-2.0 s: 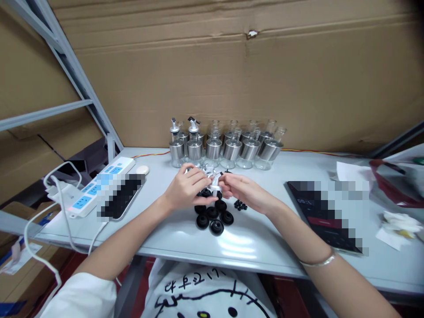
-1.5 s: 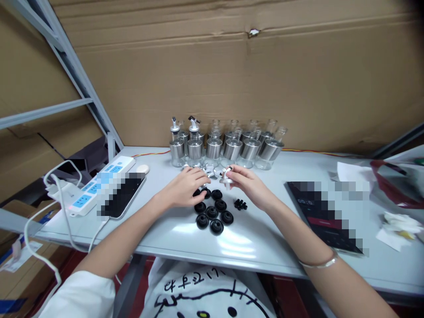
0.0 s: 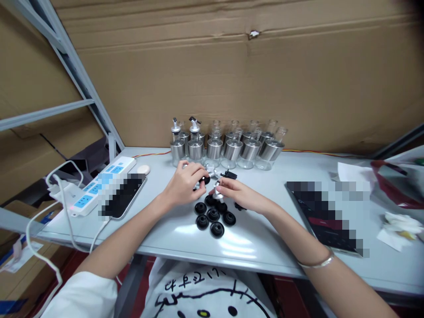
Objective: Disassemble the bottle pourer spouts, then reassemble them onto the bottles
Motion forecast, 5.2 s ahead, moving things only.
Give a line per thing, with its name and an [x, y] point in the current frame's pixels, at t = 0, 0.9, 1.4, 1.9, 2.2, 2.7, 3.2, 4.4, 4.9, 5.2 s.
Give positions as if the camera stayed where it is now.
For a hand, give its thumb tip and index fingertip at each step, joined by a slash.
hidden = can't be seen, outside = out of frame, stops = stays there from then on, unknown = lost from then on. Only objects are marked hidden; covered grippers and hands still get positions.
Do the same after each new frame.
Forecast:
silver pourer spout: [218, 193] [224, 185] [228, 180] [233, 178] [233, 177] [235, 173] [230, 173] [224, 178] stops
black ribbed pourer stopper: [205, 179] [212, 179] [216, 179] [216, 179] [215, 179] [215, 182] [217, 184] [217, 186] stops
left hand: [201, 181]/[208, 178] [205, 179]/[210, 177] [209, 182]/[215, 179] [207, 179]/[212, 178] [207, 180]/[210, 179] [208, 185]/[210, 186] [209, 187]/[211, 188] [211, 191]/[222, 175] [210, 190]/[223, 179] [210, 190]/[221, 181]
right hand: [214, 188]/[220, 194] [225, 179]/[220, 181] [227, 173]/[225, 180] [232, 169]/[230, 174] [233, 169]/[230, 174] [237, 165]/[234, 168] [229, 171]/[228, 170] [224, 175]/[223, 175] [221, 177]/[221, 176] [221, 177]/[221, 178]

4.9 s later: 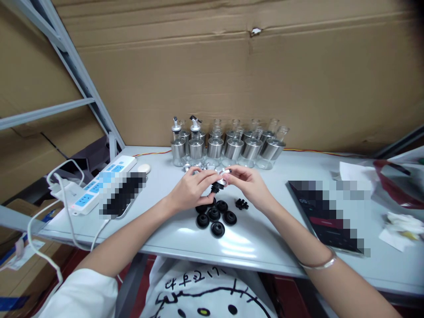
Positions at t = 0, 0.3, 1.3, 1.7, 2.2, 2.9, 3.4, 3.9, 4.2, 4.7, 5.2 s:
silver pourer spout: [223, 178] [223, 179] [220, 180] [218, 179] [212, 177] [213, 176] [211, 178] [212, 179] stops
left hand: [211, 190]/[224, 178] [211, 189]/[222, 180] [210, 189]/[221, 181] [208, 189]/[217, 178] [209, 187]/[215, 174] [211, 188]/[206, 187] [210, 191]/[204, 191] [210, 193]/[203, 193] stops
right hand: [222, 176]/[221, 175] [221, 176]/[222, 177] [220, 178]/[222, 183] [221, 177]/[218, 176] [216, 188]/[212, 180] [217, 187]/[213, 177] [219, 190]/[211, 178] [220, 192]/[211, 181] [220, 192]/[211, 181] [219, 194]/[215, 185] [218, 196]/[218, 188]

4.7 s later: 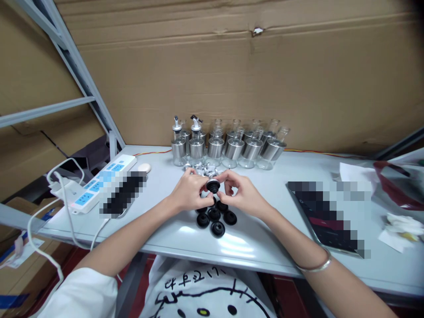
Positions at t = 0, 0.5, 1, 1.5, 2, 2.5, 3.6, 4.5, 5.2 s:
black ribbed pourer stopper: [213, 186] [214, 187] [215, 189] [216, 189] [216, 184] [218, 185] [212, 188] [208, 193] [208, 195]
black flip cap lever: hidden hidden hidden hidden hidden hidden [234, 181] [235, 183] [232, 168]
left hand: [210, 195]/[203, 193] [211, 195]/[203, 195] [211, 196]/[203, 196] [211, 196]/[203, 197] [211, 191]/[211, 187] [213, 187]/[215, 180] [213, 189]/[217, 182] [213, 191]/[217, 187] [212, 192]/[219, 189]
right hand: [219, 194]/[216, 185] [219, 196]/[219, 188] [220, 197]/[222, 191] [220, 197]/[224, 191] [221, 192]/[221, 183] [222, 191]/[221, 181] [239, 176]/[234, 177] [242, 185]/[238, 186] [230, 172]/[231, 174]

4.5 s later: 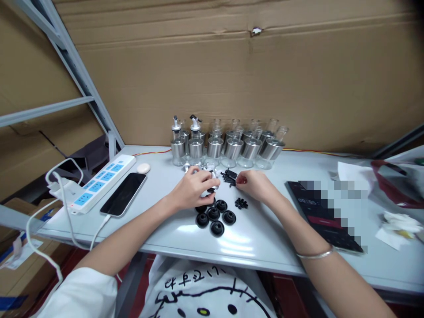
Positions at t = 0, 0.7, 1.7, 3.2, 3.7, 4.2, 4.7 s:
black flip cap lever: [234, 182] [231, 168] [220, 173] [219, 175] stops
left hand: [212, 191]/[216, 186] [211, 192]/[218, 188] [214, 190]/[220, 187] [208, 188]/[217, 171] stops
right hand: [241, 184]/[237, 185] [229, 171]/[231, 173] [222, 178]/[229, 178] [217, 184]/[220, 180] [218, 182]/[214, 186] [216, 182]/[219, 193] [217, 183]/[221, 196]

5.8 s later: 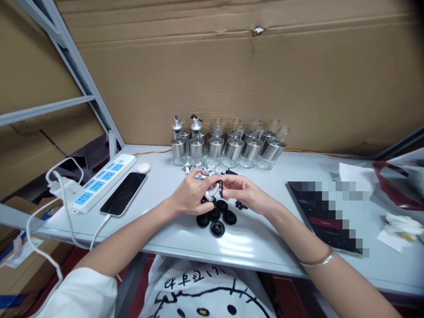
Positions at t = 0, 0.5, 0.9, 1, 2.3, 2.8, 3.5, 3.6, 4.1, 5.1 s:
silver pourer spout: [212, 191] [212, 190] [211, 189] [211, 189] [240, 160] [252, 156] [245, 161] [247, 161] [248, 154] [236, 160]
black ribbed pourer stopper: [205, 199] [205, 197] [205, 196] [206, 195] [233, 163] [244, 160] [242, 169] [244, 170] [245, 164] [233, 168]
black flip cap lever: [221, 187] [219, 185] [220, 183] [220, 182] [253, 152] [265, 148] [248, 151] [250, 151] [254, 147] [237, 148]
glass bottle with steel sleeve: [215, 148] [215, 148] [215, 148] [215, 148] [218, 144] [222, 150] [216, 202] [215, 203] [215, 212] [216, 216]
left hand: [208, 199]/[223, 181] [208, 199]/[223, 178] [208, 197]/[222, 170] [208, 196]/[223, 172] [220, 150]/[226, 135] [234, 155]/[236, 137] [220, 189]/[222, 167] [223, 198]/[222, 172] [225, 212]/[224, 185] [225, 219]/[226, 190]
right hand: [222, 193]/[215, 188] [219, 192]/[214, 187] [216, 191]/[211, 185] [214, 191]/[211, 185] [250, 156]/[247, 157] [261, 153]/[257, 153] [250, 157]/[251, 154] [251, 158]/[252, 160] [247, 161]/[244, 156] [238, 167]/[240, 154]

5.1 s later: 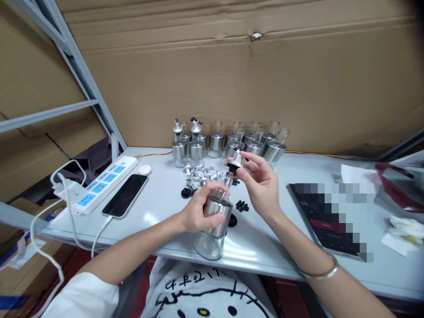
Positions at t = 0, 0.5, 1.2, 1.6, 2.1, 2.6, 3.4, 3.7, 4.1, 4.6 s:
silver pourer spout: [236, 162] [231, 166] [228, 167] [229, 169] [227, 171] [227, 172] [221, 142] [226, 109] [223, 120] [219, 128]
black ribbed pourer stopper: [233, 170] [229, 175] [226, 176] [226, 177] [225, 179] [224, 180] [221, 153] [224, 120] [221, 128] [219, 134]
black flip cap lever: [237, 150] [233, 156] [231, 157] [231, 160] [231, 161] [230, 163] [223, 131] [226, 98] [223, 111] [219, 120]
glass bottle with steel sleeve: [216, 217] [217, 219] [213, 218] [212, 220] [212, 220] [212, 221] [222, 196] [222, 151] [218, 150] [217, 152]
left hand: [226, 220]/[226, 192] [225, 220]/[227, 194] [230, 217]/[220, 164] [229, 217]/[219, 165] [230, 217]/[222, 169] [229, 218]/[222, 172] [241, 185]/[215, 137] [240, 142]/[222, 101] [232, 140]/[220, 112] [227, 147]/[218, 123]
right hand: [238, 169]/[239, 156] [237, 171]/[234, 168] [233, 171]/[236, 144] [232, 173]/[229, 153] [231, 175]/[228, 155] [230, 177]/[227, 158] [249, 158]/[243, 146] [254, 156]/[254, 144] [246, 161]/[250, 147] [242, 163]/[246, 150]

